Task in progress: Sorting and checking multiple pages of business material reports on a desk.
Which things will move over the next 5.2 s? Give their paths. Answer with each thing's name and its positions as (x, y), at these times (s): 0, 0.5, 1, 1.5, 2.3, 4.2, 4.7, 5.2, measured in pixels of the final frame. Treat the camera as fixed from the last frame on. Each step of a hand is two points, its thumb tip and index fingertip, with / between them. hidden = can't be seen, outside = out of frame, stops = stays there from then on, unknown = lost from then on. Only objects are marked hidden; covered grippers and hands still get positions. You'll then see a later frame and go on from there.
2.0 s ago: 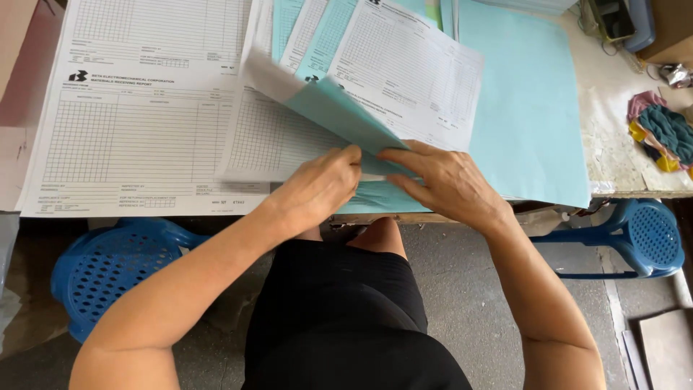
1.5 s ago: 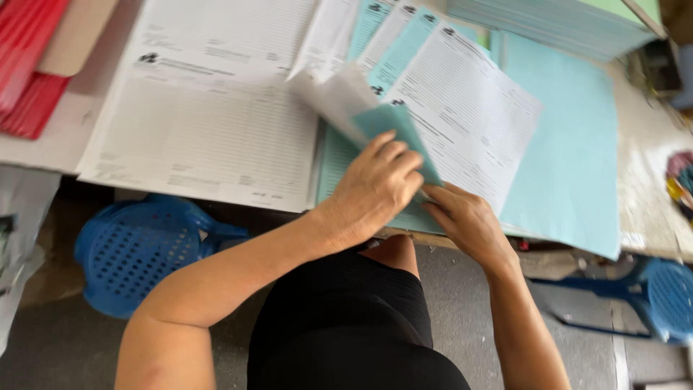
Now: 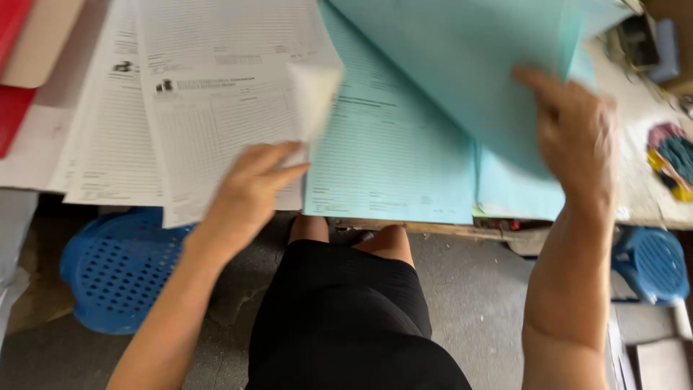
bundle of blue and white forms: (476, 70) (400, 107) (385, 86) (436, 94) (453, 85) (408, 73) (377, 64) (404, 54)
white printed form: (233, 92) (262, 116) hidden hidden hidden hidden hidden hidden
white printed form: (108, 125) (108, 125) (108, 125) (190, 81) (180, 53) hidden hidden hidden
left hand: (282, 179)/(307, 160) (349, 206)/(355, 193) (345, 160)/(352, 154) (189, 206)/(195, 184) (196, 141)/(199, 110) (252, 18)/outside unknown
right hand: (541, 94)/(520, 75) (401, 172)/(399, 166) (385, 188)/(382, 152) (458, 169)/(460, 155) (506, 133)/(517, 96) (572, 89)/(600, 54) (672, 21)/(656, 22) (589, 77)/(602, 60)

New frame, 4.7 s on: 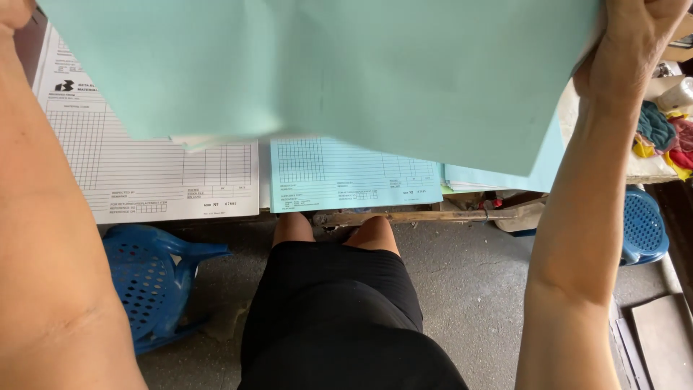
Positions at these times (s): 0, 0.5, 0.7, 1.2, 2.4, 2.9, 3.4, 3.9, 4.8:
bundle of blue and white forms: (336, 65) (358, 52) (367, 58) (346, 48) (515, 89) (497, 84) stops
bundle of blue and white forms: hidden hidden hidden hidden hidden hidden hidden (374, 104) (210, 63)
white printed form: (152, 157) (152, 157) (152, 157) (152, 157) (144, 108) (195, 78) (369, 82) (372, 83) hidden
white printed form: hidden hidden hidden hidden hidden (88, 152) (152, 103) (148, 97) hidden
right hand: outside (533, 56)/(547, 37) (501, 62)/(520, 43) (496, 54)/(516, 38) (545, 167)/(616, 164) (295, 173)/(233, 159) (389, 203)/(380, 190) (399, 194)/(403, 186) (285, 84)/(249, 59)

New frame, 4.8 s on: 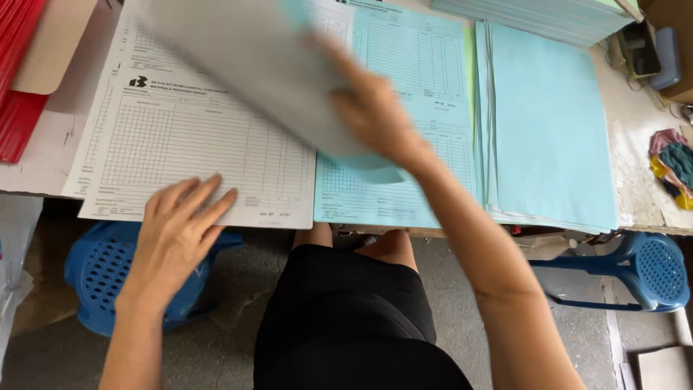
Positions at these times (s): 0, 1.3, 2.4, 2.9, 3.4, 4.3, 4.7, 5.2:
bundle of blue and white forms: (276, 76) (396, 92) (424, 122) (416, 116) (413, 70) (461, 129) (402, 142) (433, 146)
white printed form: (206, 130) (208, 113) hidden hidden hidden hidden hidden hidden
white printed form: hidden hidden (165, 77) (220, 95) (232, 107) hidden hidden hidden
white printed form: hidden hidden (264, 158) (264, 158) (264, 158) (236, 123) (201, 104) (272, 126)
left hand: (231, 231)/(230, 196) (187, 229)/(187, 220) (130, 149)/(123, 134) (221, 153)/(243, 138) (230, 204)/(250, 204) (164, 198)/(160, 193) (154, 145)/(150, 122) (305, 157)/(324, 149)
right hand: (342, 103)/(313, 77) (337, 130)/(308, 121) (422, 231)/(436, 223) (425, 230)/(436, 225) (364, 118)/(346, 103) (442, 180)/(449, 147) (416, 231)/(416, 224) (463, 181)/(467, 164)

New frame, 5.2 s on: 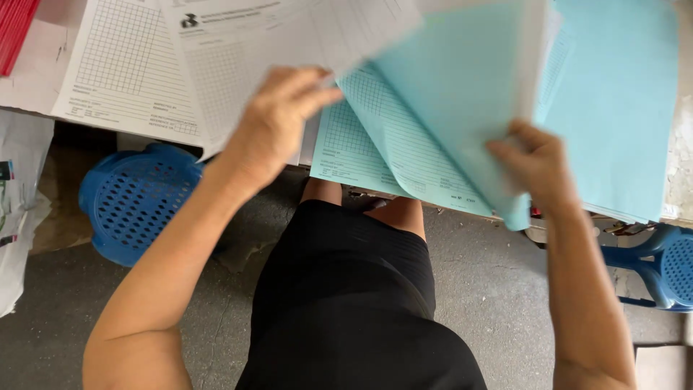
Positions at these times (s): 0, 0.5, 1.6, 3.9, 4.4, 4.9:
bundle of blue and white forms: (460, 103) (576, 54) (450, 81) hidden (499, 57) (475, 40)
white printed form: (276, 43) (384, 56) hidden hidden hidden hidden
left hand: (316, 100)/(338, 92) (351, 138)/(370, 128) (241, 173)/(238, 105) (365, 12)/outside outside outside
right hand: (490, 145)/(496, 126) (523, 58)/(516, 37) (442, 197)/(448, 193) unknown

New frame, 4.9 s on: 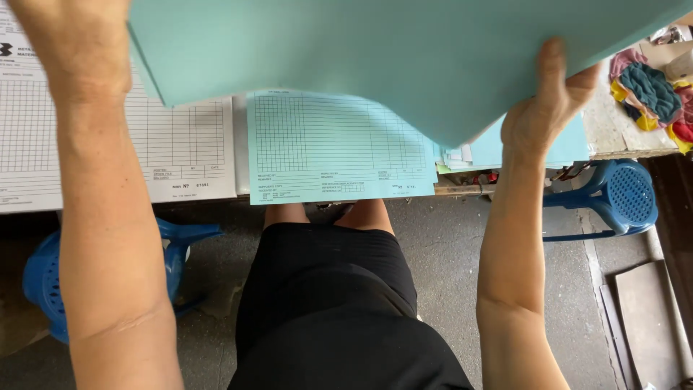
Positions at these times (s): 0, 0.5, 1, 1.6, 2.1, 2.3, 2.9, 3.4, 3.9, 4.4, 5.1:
bundle of blue and white forms: (368, 49) (347, 50) (526, 75) (520, 67) (515, 55) stops
bundle of blue and white forms: hidden hidden hidden hidden hidden hidden (393, 66) (361, 73) (471, 24) (336, 71) (397, 52)
white printed form: (162, 135) (162, 135) (162, 135) (67, 71) (281, 110) (279, 86) hidden hidden hidden hidden hidden
white printed form: hidden hidden hidden (102, 94) (102, 94) (102, 94) (102, 94) (100, 89) (174, 97) (272, 148) hidden
left hand: (138, 4)/(131, 25) outside/(106, 15) (156, 225)/(155, 176) (81, 162)/(45, 132) (330, 211)/(334, 197) (320, 189)/(318, 190) (138, 221)/(151, 188) (128, 203)/(126, 194) (240, 181)/(268, 167) (330, 180)/(323, 175) (200, 208)/(190, 150)
right hand: (541, 57)/(551, 52) (504, 41)/(532, 14) (559, 155)/(575, 130) (548, 152)/(613, 148) (331, 223)/(335, 162) (339, 219)/(343, 170) (427, 142)/(450, 102) (413, 144)/(410, 129) (534, 30)/(501, 2) (373, 138)/(363, 134) (415, 137)/(418, 119)

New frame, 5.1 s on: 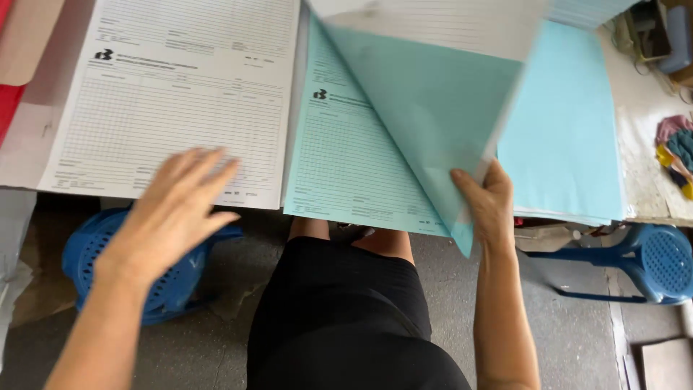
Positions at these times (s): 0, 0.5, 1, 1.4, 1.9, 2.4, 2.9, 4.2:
bundle of blue and white forms: (439, 92) (428, 100) (452, 100) (371, 90) (371, 93) (438, 92) (430, 99) (387, 54)
white printed form: (179, 87) (181, 95) (210, 80) (298, 174) (288, 142) hidden hidden hidden
white printed form: hidden hidden hidden (193, 88) (193, 88) (193, 88) (178, 87) (267, 34)
left hand: (236, 217)/(235, 162) (176, 193)/(173, 178) (212, 165)/(233, 152) (360, 214)/(357, 207) (371, 185)/(372, 179) (185, 202)/(195, 170) (142, 168)/(141, 165) (385, 110)/(383, 99)
right hand: (447, 174)/(452, 156) (446, 181)/(451, 166) (502, 154)/(503, 129) (393, 169)/(382, 151) (394, 183)/(392, 151) (455, 174)/(461, 159) (456, 178)/(470, 156) (436, 97)/(416, 86)

